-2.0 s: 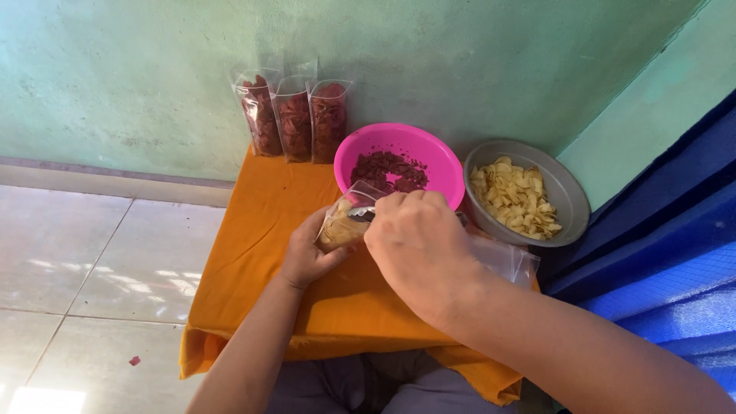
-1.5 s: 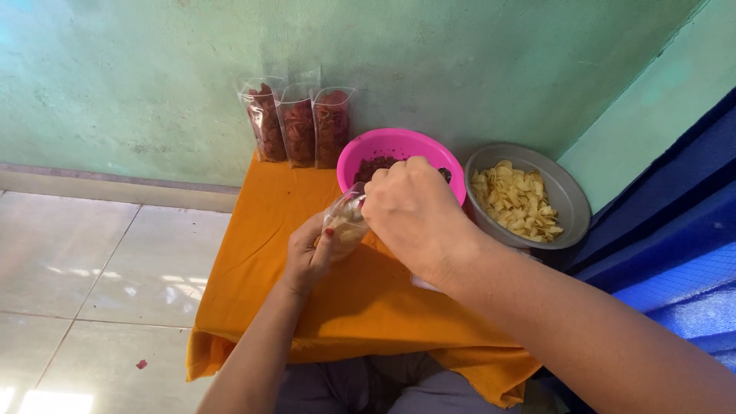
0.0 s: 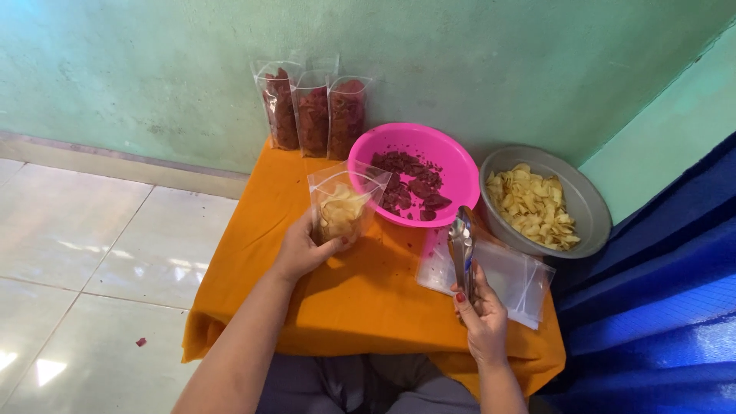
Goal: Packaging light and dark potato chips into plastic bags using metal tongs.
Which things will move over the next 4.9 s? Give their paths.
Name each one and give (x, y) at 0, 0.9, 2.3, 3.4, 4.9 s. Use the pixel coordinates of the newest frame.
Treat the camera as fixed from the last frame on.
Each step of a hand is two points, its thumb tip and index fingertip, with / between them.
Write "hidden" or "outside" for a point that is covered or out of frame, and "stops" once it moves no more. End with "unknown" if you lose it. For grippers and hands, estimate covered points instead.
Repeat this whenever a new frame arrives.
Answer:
metal tongs: (462, 253) (463, 251) (572, 228) (538, 194) (378, 155)
clear bag of light chips: (342, 207) (318, 185) (330, 185) (345, 197) (339, 193)
left hand: (340, 240)/(339, 217) (326, 200)/(318, 176) (335, 226)/(338, 196) (354, 246)/(346, 194) (344, 224)/(324, 184)
right hand: (460, 295)/(473, 265) (460, 293)/(471, 265) (594, 256)/(600, 254) (566, 228)/(566, 199) (417, 153)/(418, 157)

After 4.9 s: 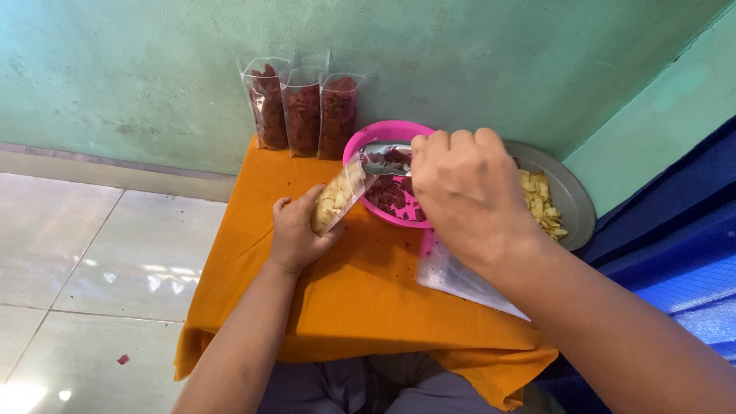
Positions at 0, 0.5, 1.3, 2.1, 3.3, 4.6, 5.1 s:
metal tongs: (393, 160) (419, 254) (398, 284) (546, 216) (539, 218) (417, 156) (545, 198)
clear bag of light chips: (339, 195) (301, 173) (314, 178) (317, 184) (316, 184) (317, 184) (322, 188)
left hand: (346, 227)/(324, 187) (325, 215)/(299, 177) (328, 209)/(314, 185) (333, 217)/(314, 190) (335, 222)/(319, 198) stops
right hand: (435, 158)/(435, 161) (440, 278)/(437, 242) (419, 308)/(420, 269) (552, 246)/(568, 233) (553, 232)/(562, 240) (448, 179)/(444, 152) (563, 225)/(572, 210)

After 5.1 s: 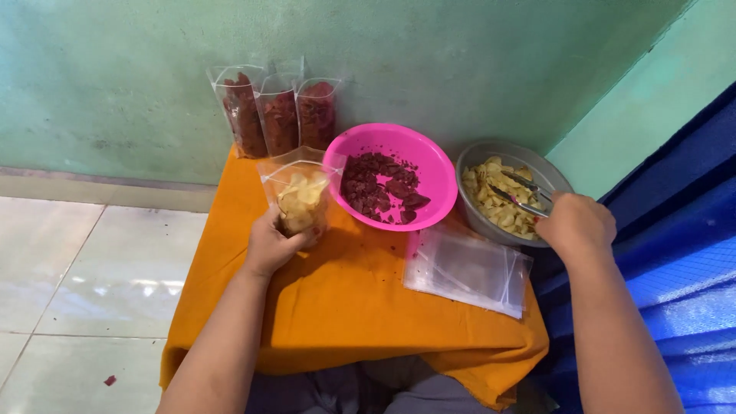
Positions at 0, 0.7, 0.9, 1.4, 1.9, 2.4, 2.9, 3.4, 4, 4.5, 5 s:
metal tongs: (526, 197) (526, 185) (535, 188) (493, 158) (364, 157) (314, 167) (341, 157) (344, 156) (518, 207) (503, 194) (509, 193)
right hand: (544, 223)/(553, 207) (550, 195)/(552, 205) (554, 209)/(552, 196) (523, 189)/(525, 156) (417, 163)/(398, 143) (358, 153)/(361, 164) (388, 151)/(391, 156) (391, 161)/(382, 151) (536, 230)/(538, 200) (526, 210)/(522, 197) (531, 213)/(531, 201)

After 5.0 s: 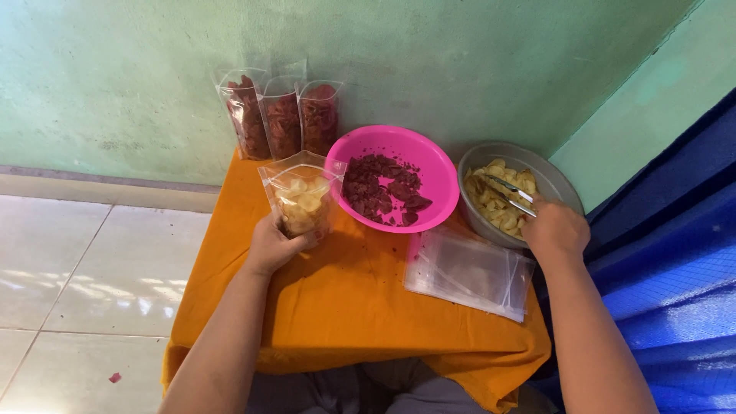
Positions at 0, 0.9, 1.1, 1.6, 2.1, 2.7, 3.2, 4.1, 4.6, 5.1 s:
metal tongs: (509, 194) (385, 167) (374, 167) (388, 160) (470, 269) (473, 282) (473, 285) (514, 259) (517, 214) (523, 221)
clear bag of light chips: (301, 198) (302, 201) (303, 201) (295, 193) (298, 197) (237, 135) (230, 130) (238, 133) stops
left hand: (317, 235)/(306, 218) (316, 237)/(306, 216) (316, 236)/(305, 215) (312, 228)/(299, 207) (303, 237)/(297, 206) (257, 166)/(230, 154) (260, 162)/(228, 145) (247, 170)/(223, 139) (241, 172)/(225, 140) (334, 262)/(329, 242)
right hand: (532, 215)/(532, 202) (425, 191)/(415, 155) (417, 190)/(406, 154) (427, 189)/(413, 150) (474, 299)/(484, 268) (467, 297)/(477, 289) (465, 297)/(479, 283) (499, 278)/(528, 257) (526, 235)/(544, 215) (431, 288)/(451, 246)

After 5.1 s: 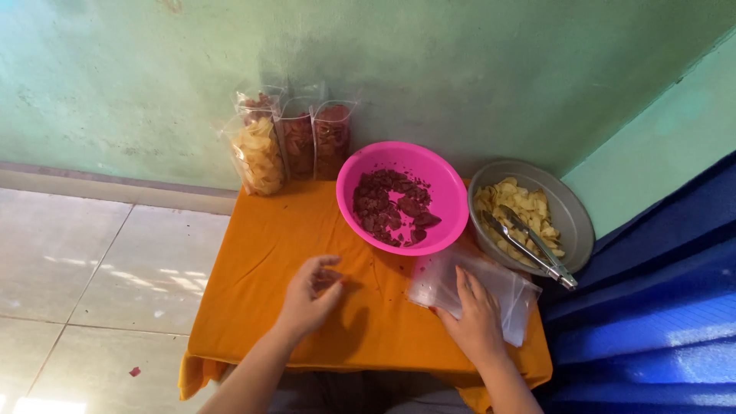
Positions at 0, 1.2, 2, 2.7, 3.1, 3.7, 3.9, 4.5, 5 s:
left hand: (342, 282)/(338, 262) (432, 273)/(431, 272) (428, 288)/(418, 286) (425, 292)/(414, 289) (423, 294)/(417, 290) (422, 297)/(416, 291) (422, 297)/(418, 288) (417, 297)/(413, 293) (418, 298)/(413, 294)
right hand: (435, 309)/(457, 269) (506, 321)/(539, 294) (500, 319)/(514, 297) (497, 317)/(509, 297) stops

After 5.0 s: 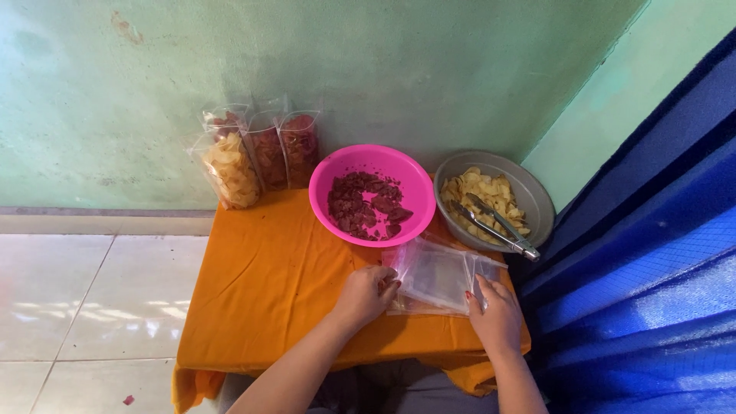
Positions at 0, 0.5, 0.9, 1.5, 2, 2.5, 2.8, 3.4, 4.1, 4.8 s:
empty clear plastic bag: (444, 277) (443, 276) (439, 277) (435, 281) (441, 285) (389, 314) (332, 288) (333, 272) (335, 277) (340, 283)
left hand: (396, 285)/(391, 283) (397, 285)/(394, 279) (395, 284)/(393, 279) (385, 284)/(384, 286) (390, 269)/(387, 276) (336, 284)/(336, 293) (270, 279)/(274, 287) (270, 279)/(272, 285) (275, 291)/(274, 295) (288, 283)/(288, 295)
right hand: (471, 297)/(480, 276) (471, 297)/(478, 276) (473, 291)/(479, 276) (476, 290)/(482, 271) (497, 296)/(503, 269) (436, 324)/(439, 289) (447, 299)/(451, 273) (385, 313)/(392, 283) (382, 305)/(400, 269) (395, 299)/(397, 278)

